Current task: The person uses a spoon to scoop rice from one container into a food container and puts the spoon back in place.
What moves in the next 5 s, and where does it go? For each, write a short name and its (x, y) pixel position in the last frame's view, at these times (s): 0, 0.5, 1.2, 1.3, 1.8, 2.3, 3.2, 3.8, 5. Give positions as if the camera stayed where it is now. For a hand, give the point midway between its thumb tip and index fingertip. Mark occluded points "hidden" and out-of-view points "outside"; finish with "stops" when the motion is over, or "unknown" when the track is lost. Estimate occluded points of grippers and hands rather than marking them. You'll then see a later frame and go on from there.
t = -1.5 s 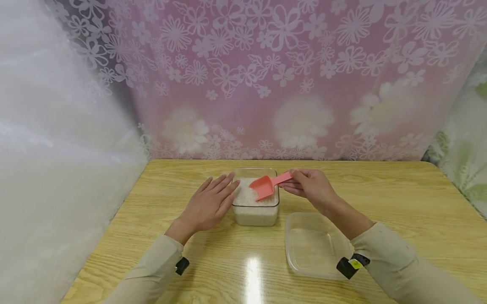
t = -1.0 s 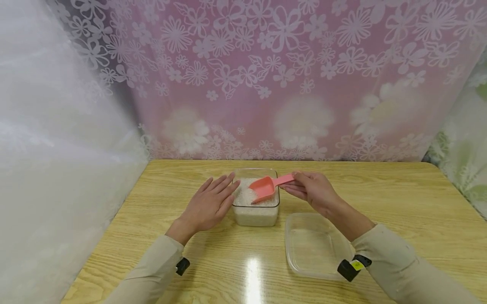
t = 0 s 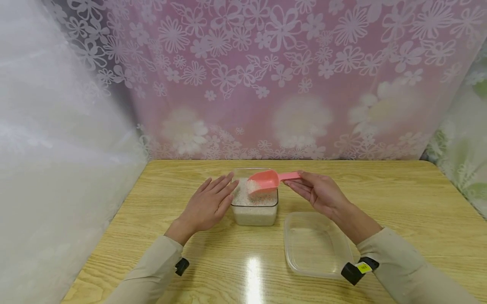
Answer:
pink plastic scoop: (271, 180) (278, 179) (305, 191) (309, 194) (322, 214) (323, 232) (319, 246) (316, 260) (318, 263)
right hand: (300, 171) (309, 171) (336, 183) (341, 186) (355, 204) (355, 220) (351, 231) (349, 245) (348, 247)

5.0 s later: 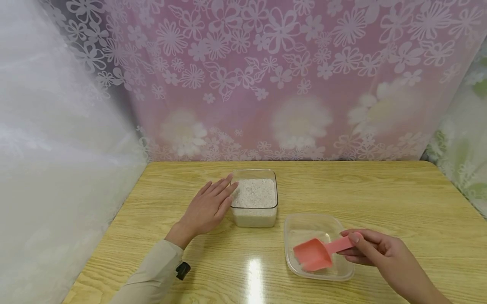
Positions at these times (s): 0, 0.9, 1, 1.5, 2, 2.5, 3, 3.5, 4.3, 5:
pink plastic scoop: (322, 252) (336, 249) (338, 246) (343, 216) (328, 180) (304, 172) (288, 173) (279, 176) (272, 182) (269, 186)
right hand: (350, 235) (365, 234) (368, 230) (381, 204) (363, 170) (336, 163) (316, 161) (300, 160) (287, 168) (291, 171)

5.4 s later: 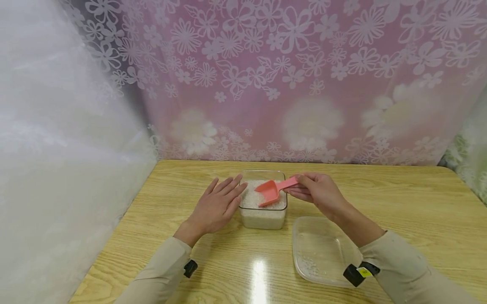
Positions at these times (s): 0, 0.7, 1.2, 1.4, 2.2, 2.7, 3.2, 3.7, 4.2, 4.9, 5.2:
pink plastic scoop: (273, 190) (273, 191) (279, 188) (281, 186) (298, 186) (322, 204) (334, 223) (334, 236) (331, 241) stops
right hand: (300, 176) (301, 180) (308, 179) (311, 178) (331, 179) (357, 197) (371, 216) (370, 229) stops

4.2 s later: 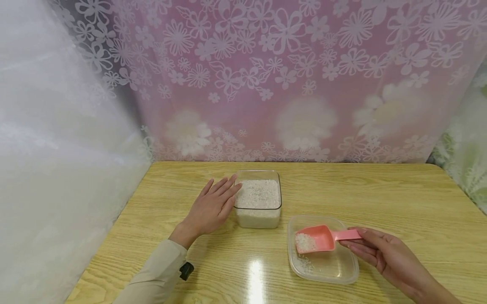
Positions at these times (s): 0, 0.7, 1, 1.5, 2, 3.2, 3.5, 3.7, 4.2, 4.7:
pink plastic scoop: (324, 238) (324, 240) (326, 240) (332, 238) (335, 239) (340, 184) (324, 174) (309, 170) (293, 171) (282, 175)
right hand: (358, 230) (358, 229) (360, 228) (364, 224) (365, 223) (380, 180) (362, 169) (346, 165) (326, 164) (310, 163)

